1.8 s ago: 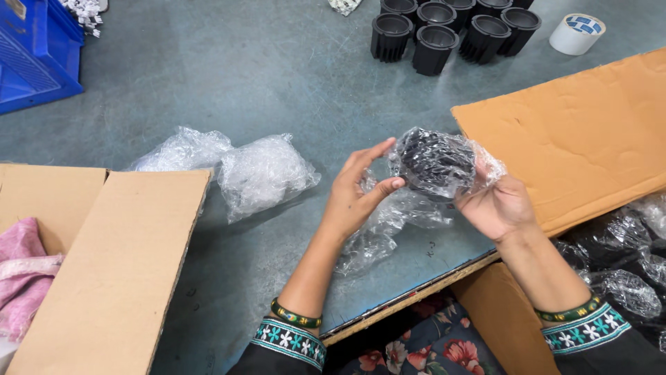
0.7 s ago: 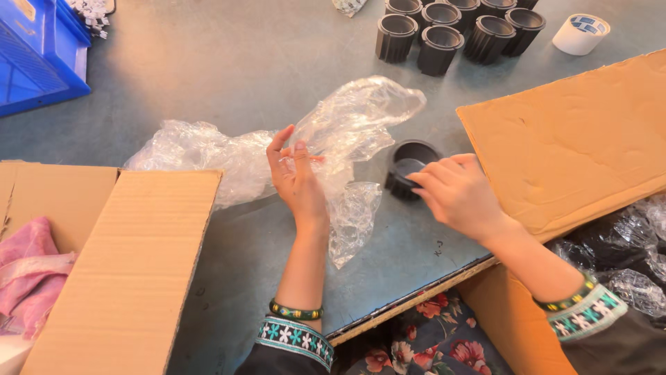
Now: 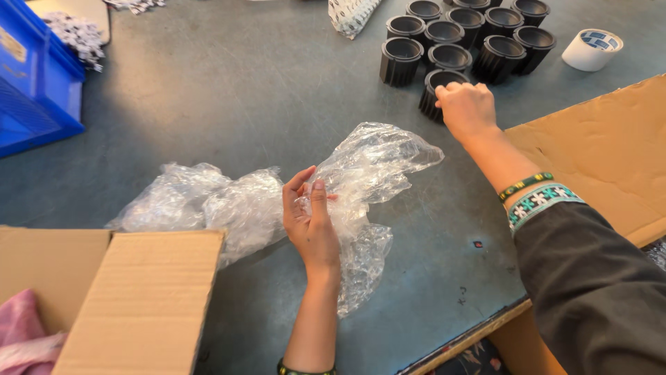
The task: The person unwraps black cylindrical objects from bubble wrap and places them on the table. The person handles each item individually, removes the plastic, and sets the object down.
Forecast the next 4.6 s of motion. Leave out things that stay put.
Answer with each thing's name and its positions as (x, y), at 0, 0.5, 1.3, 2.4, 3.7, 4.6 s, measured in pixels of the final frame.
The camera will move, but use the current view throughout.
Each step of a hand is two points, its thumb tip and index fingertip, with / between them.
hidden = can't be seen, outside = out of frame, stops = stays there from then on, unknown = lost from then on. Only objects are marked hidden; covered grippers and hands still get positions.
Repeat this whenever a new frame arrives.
black ribbed cylinder: (441, 95) (471, 70) hidden (481, 80) stops
black ribbed cylinder: hidden hidden hidden (437, 231) (392, 205) (385, 203)
clear plastic wrapper: (375, 165) (393, 187) (377, 187) (414, 265) stops
clear plastic wrapper: hidden hidden hidden (438, 227) (412, 233) (422, 233)
clear plastic wrapper: (361, 262) (366, 255) (385, 267) (327, 295) stops
left hand: (321, 182)/(316, 171) (359, 195)/(357, 183) (345, 208)/(358, 197) (464, 274)/(422, 189) (379, 214)/(363, 177) (363, 212)/(358, 174)
right hand: (440, 100)/(446, 99) (461, 88)/(474, 62) outside (501, 213)/(451, 192) (427, 284)/(433, 280) (490, 229)/(493, 225)

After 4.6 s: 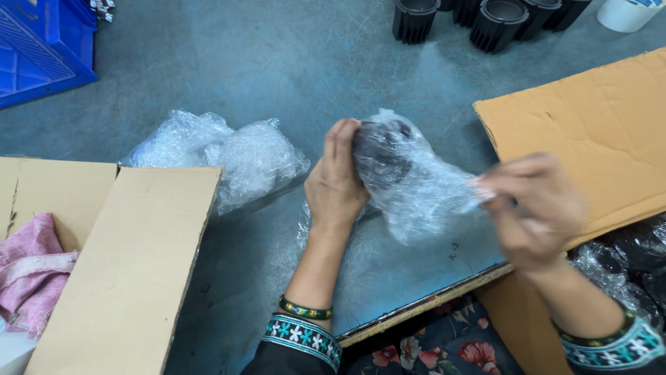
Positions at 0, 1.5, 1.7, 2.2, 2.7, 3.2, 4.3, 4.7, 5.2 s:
black ribbed cylinder: (383, 154) (414, 163) (426, 156) (422, 161) (463, 150) (441, 62) hidden hidden (420, 21)
black ribbed cylinder: hidden hidden hidden hidden hidden hidden (622, 352) outside (448, 143)
clear plastic wrapper: (416, 182) (444, 191) (451, 177) (445, 176) (368, 138) (359, 99) (510, 164) (501, 167) (439, 214)
clear plastic wrapper: hidden hidden hidden hidden hidden hidden (622, 352) outside (449, 137)
clear plastic wrapper: (305, 224) (305, 224) (305, 224) (305, 224) (339, 223) (331, 208) (403, 219) (411, 222) (318, 228)
left hand: (362, 164)/(356, 122) (402, 199)/(393, 135) (417, 195)/(385, 124) (385, 154)/(384, 149) (288, 134)/(288, 127) (271, 132)/(277, 142) (384, 163)/(388, 163) (400, 168)/(399, 159) (421, 189)/(410, 158)
right hand: (483, 178)/(485, 174) (426, 205)/(423, 187) (463, 167)/(453, 151) (464, 165)/(458, 154) (483, 145)/(478, 143) (436, 92)/(443, 60) (611, 365)/(631, 332) outside (463, 175)/(493, 132)

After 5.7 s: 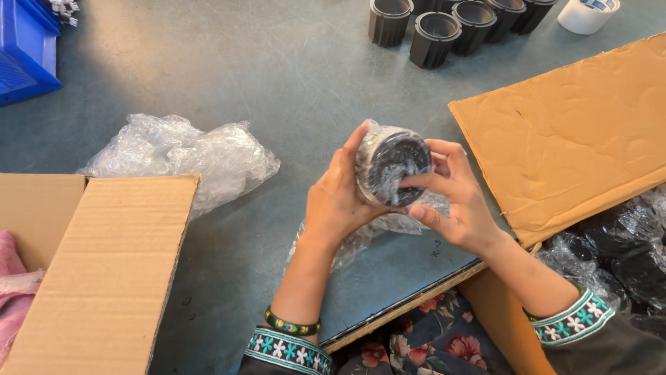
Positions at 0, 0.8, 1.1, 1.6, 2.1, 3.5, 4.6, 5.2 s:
black ribbed cylinder: (393, 167) (401, 180) (396, 178) (374, 164) (373, 162) (411, 157) (423, 144) (426, 140)
clear plastic wrapper: (391, 164) (401, 174) (397, 172) (395, 164) (404, 163) (425, 153) (361, 96) (325, 61)
clear plastic wrapper: (349, 248) (349, 248) (349, 248) (349, 248) (349, 248) (349, 248) (363, 188) (321, 124)
clear plastic bag: hidden hidden hidden hidden hidden hidden (268, 59) outside
left hand: (404, 208)/(364, 125) (392, 211)/(386, 145) (389, 206)/(381, 142) (372, 198)/(360, 133) (373, 195)/(351, 130) (373, 168)/(364, 158) (318, 122)/(330, 123) (281, 51)/(277, 57)
right hand: (409, 207)/(406, 185) (410, 182)/(418, 169) (419, 181)/(421, 170) (451, 166)/(456, 161) (431, 183)/(433, 168) (444, 170)/(442, 156) (425, 164)/(428, 149) (427, 162)/(429, 148)

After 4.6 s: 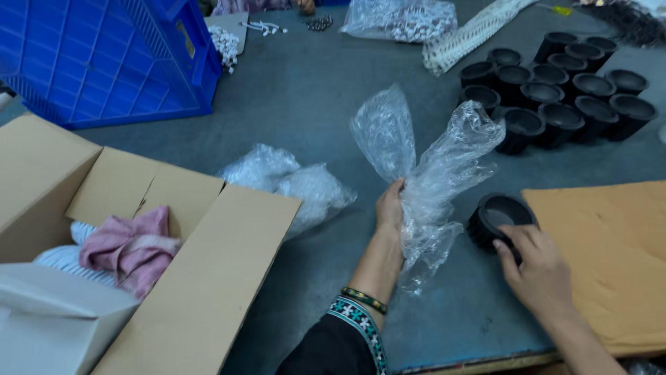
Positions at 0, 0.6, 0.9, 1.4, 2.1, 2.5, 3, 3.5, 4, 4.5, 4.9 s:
black ribbed cylinder: (498, 223) (502, 221) (508, 224) (506, 223) (509, 161) stops
clear plastic wrapper: (442, 167) (414, 131) (434, 127) (461, 149) (446, 162) (445, 160) (448, 161) (445, 136) (409, 119) (444, 196) (437, 255)
clear plastic wrapper: (427, 250) (399, 179) (406, 180) (416, 189) (414, 211) (415, 208) (401, 177) (414, 150) (385, 152) (393, 257) (451, 363)
clear plastic bag: (385, 130) (412, 22) (412, 22) (412, 22) (412, 22) (412, 22) (412, 22) (412, 22) (394, 57) (443, 155) outside
left hand: (398, 181)/(408, 184) (379, 118)/(373, 121) (396, 113)/(396, 114) (427, 121)/(408, 105) (403, 149)/(400, 151) (407, 151)/(404, 154) (430, 131)/(403, 97) (433, 99)/(407, 81) (380, 100)/(369, 95) (412, 178)/(402, 173) (397, 204)/(400, 206)
right hand: (498, 242)/(503, 229) (500, 241)/(504, 228) (504, 244)/(510, 229) (502, 241)/(508, 230) (483, 181)/(502, 152) (442, 219)/(462, 184) (439, 221)/(464, 184) (438, 219)/(463, 184) (437, 217)/(461, 182) (427, 239)/(467, 186) (422, 302)/(462, 226)

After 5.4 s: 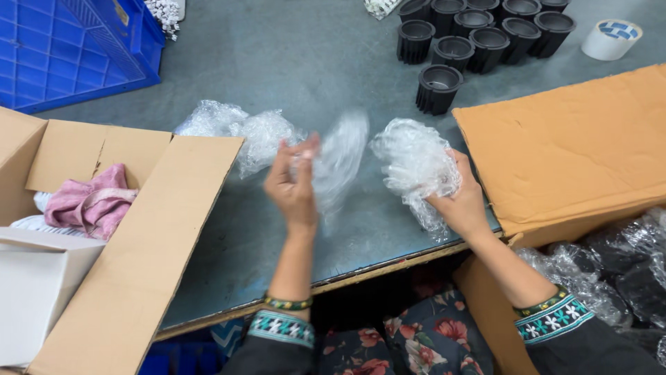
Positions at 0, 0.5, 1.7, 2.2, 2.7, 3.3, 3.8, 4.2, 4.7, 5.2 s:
clear plastic wrapper: (416, 165) (386, 189) (368, 202) (345, 219) (398, 242) (413, 215) (374, 160) (383, 160) (411, 157) (408, 152)
clear plastic bag: (338, 161) (373, 151) (373, 152) (410, 163) (376, 169) (385, 151) (366, 154) (378, 161) (404, 163) (399, 161)
left hand: (312, 152)/(314, 161) (399, 225)/(390, 162) (374, 214)/(360, 181) (364, 231)/(361, 196) (383, 246)/(395, 200) (400, 200)/(388, 179) (382, 160)/(355, 148) (410, 148)/(387, 133) (437, 184)/(438, 169) (421, 254)/(424, 220)
right hand: (420, 190)/(443, 151) (396, 211)/(391, 179) (422, 203)/(422, 158) (418, 185)/(433, 182) (416, 204)/(412, 201) (406, 195)/(412, 199) (420, 178)/(421, 186) (410, 214)/(419, 217) (420, 161)/(423, 166) (401, 199)/(405, 192)

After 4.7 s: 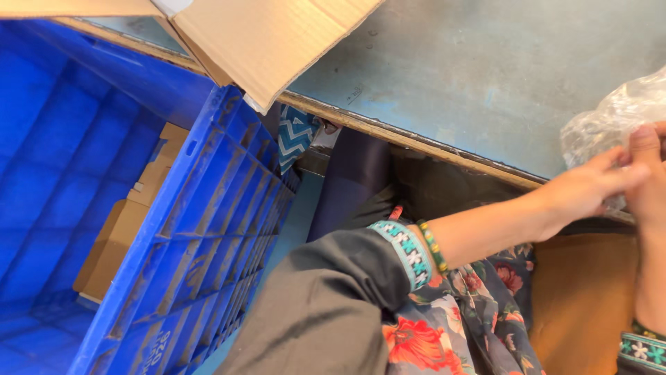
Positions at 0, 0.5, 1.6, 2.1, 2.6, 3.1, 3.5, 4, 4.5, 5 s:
black ribbed cylinder: hidden hidden hidden outside outside outside outside outside outside (600, 81)
clear plastic wrapper: (624, 120) (637, 109) outside outside outside outside outside stops
clear plastic wrapper: hidden hidden hidden outside outside outside outside outside outside (595, 83)
clear plastic bag: (616, 120) (621, 111) outside outside outside outside outside stops
bundles of crumpled plastic wrap: hidden hidden outside (651, 31) outside outside outside outside outside outside
left hand: (634, 168)/(639, 155) (576, 219)/(602, 191) outside (612, 60)/(617, 40) outside outside outside outside outside (550, 134)/(603, 55)
right hand: (644, 128)/(634, 138) (575, 155)/(582, 152) (571, 171)/(577, 167) outside outside outside outside outside outside (593, 104)/(617, 75)

